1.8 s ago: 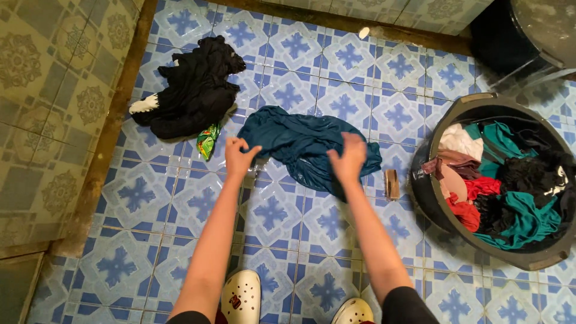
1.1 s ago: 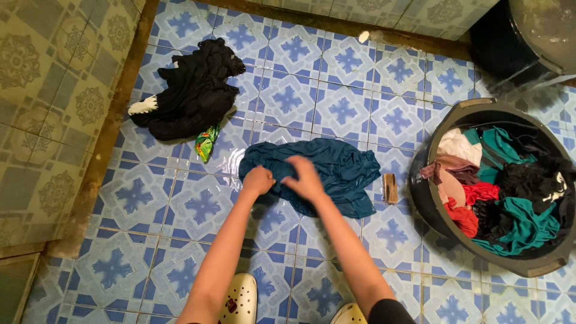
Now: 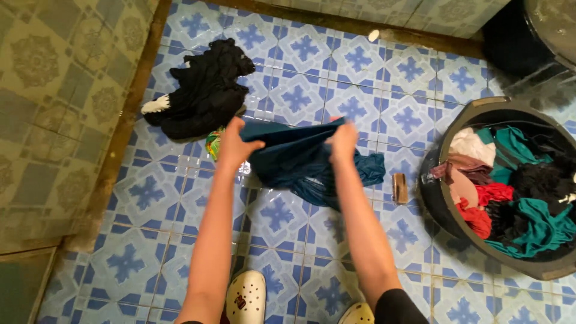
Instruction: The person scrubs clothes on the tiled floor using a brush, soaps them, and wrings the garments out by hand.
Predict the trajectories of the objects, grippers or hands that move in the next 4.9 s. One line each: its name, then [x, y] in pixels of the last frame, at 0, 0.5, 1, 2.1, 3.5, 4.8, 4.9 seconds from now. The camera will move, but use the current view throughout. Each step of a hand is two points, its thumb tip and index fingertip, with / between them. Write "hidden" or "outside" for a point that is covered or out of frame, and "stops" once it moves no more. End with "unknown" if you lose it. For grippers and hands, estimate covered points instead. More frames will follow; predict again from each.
dark teal shirt: [301, 157] [314, 171] [276, 158] [287, 153] [314, 160] [291, 162] [291, 161]
left hand: [264, 141]/[247, 131] [293, 191]/[286, 162] [249, 122]/[234, 107] [252, 181]/[243, 155] [277, 146]/[289, 120] [268, 161]/[265, 144] [262, 161]/[257, 145]
right hand: [341, 125]/[331, 127] [342, 178]/[343, 151] [307, 146]/[304, 152] [322, 182]/[334, 151] [353, 154]/[346, 133] [305, 173]/[311, 164] [290, 183]/[298, 171]

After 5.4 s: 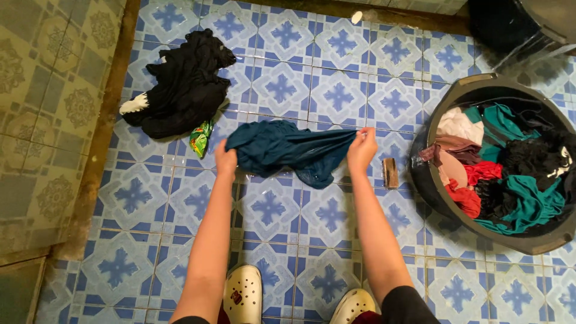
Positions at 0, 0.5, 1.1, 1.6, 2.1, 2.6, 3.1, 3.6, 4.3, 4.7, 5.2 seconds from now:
left hand: [233, 147]/[232, 138] [254, 153]/[250, 156] [258, 140]/[258, 144] [278, 158]/[275, 153] [280, 178]/[277, 159] [293, 150]/[286, 142] [275, 148]/[275, 146] [286, 147]/[280, 146] [289, 161]/[281, 148] [287, 166]/[282, 145] [282, 137]/[275, 147]
right hand: [359, 133]/[359, 131] [289, 160]/[292, 155] [274, 162]/[271, 158] [291, 158]/[295, 151] [292, 169]/[288, 161] [307, 135]/[304, 136] [311, 143]/[312, 142] [290, 159]/[299, 148] [294, 163]/[298, 158] [328, 136]/[330, 135] [315, 138]/[311, 138]

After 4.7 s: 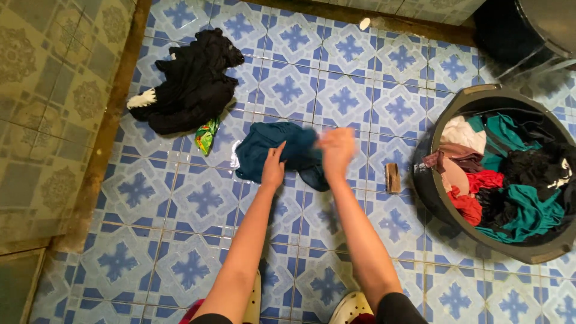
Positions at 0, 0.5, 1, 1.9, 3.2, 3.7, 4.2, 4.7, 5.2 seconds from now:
dark teal shirt: [286, 151] [294, 145] [293, 139] [297, 145] [295, 149] [303, 145] [316, 150] [301, 148] [320, 148]
left hand: [288, 165]/[284, 144] [284, 137]/[277, 146] [301, 142]/[297, 146] [286, 140]/[292, 147] [273, 150]/[264, 141] [297, 147]/[295, 144] [290, 180]/[289, 158] [271, 136]/[262, 139] [293, 159]/[287, 147]
right hand: [330, 137]/[332, 136] [317, 139]/[313, 138] [309, 141]/[310, 143] [310, 146]/[322, 138] [340, 136]/[350, 125] [319, 153]/[332, 140] [360, 148]/[365, 152] [305, 147]/[307, 137] [346, 150]/[352, 146]

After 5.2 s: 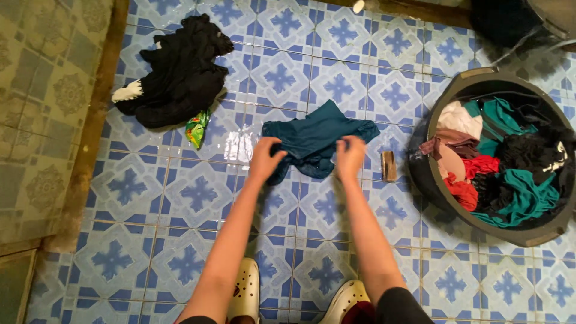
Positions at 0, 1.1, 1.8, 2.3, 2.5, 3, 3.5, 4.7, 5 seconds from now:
dark teal shirt: [312, 140] [293, 143] [303, 142] [305, 137] [307, 139] [299, 145] [316, 148] [310, 145] [309, 143]
left hand: [285, 153]/[278, 141] [266, 128]/[254, 123] [272, 140]/[274, 140] [274, 145]/[271, 147] [273, 153]/[270, 149] [238, 135]/[240, 135] [310, 149]/[309, 150] [295, 148]/[285, 145] [314, 152]/[302, 151]
right hand: [339, 142]/[346, 137] [298, 134]/[299, 135] [331, 130]/[336, 130] [290, 156]/[291, 148] [295, 160]/[296, 156] [369, 104]/[364, 102] [349, 154]/[360, 150] [324, 134]/[321, 139] [326, 128]/[325, 136]

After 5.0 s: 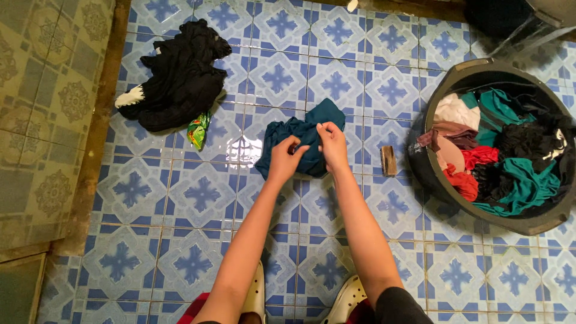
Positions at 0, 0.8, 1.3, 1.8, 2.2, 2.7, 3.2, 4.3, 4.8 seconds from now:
left hand: [308, 148]/[297, 147] [255, 136]/[255, 140] [284, 148]/[282, 139] [274, 147]/[277, 145] [266, 128]/[267, 127] [284, 145]/[282, 139] [282, 148]/[279, 137] [285, 116]/[282, 115] [292, 130]/[287, 123]
right hand: [319, 125]/[319, 132] [317, 142]/[323, 144] [295, 154]/[291, 148] [291, 150]/[294, 140] [310, 137]/[314, 136] [290, 143]/[289, 138] [288, 146]/[288, 135] [308, 113]/[316, 98] [297, 124]/[296, 124]

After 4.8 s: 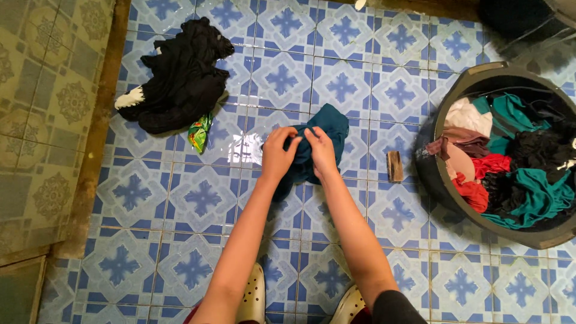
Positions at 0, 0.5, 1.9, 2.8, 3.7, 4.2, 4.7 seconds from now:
dark teal shirt: [308, 147] [310, 146] [292, 156] [290, 133] [290, 161] [309, 120] [361, 59]
left hand: [299, 139]/[294, 132] [295, 140]/[293, 132] [265, 158]/[265, 150] [278, 177]/[276, 167] [279, 149]/[275, 136] [260, 45]/[257, 41] outside
right hand: [305, 131]/[303, 131] [311, 134]/[314, 136] [331, 151]/[336, 153] [315, 180]/[318, 169] [321, 156]/[334, 142] [402, 68]/[399, 60] outside

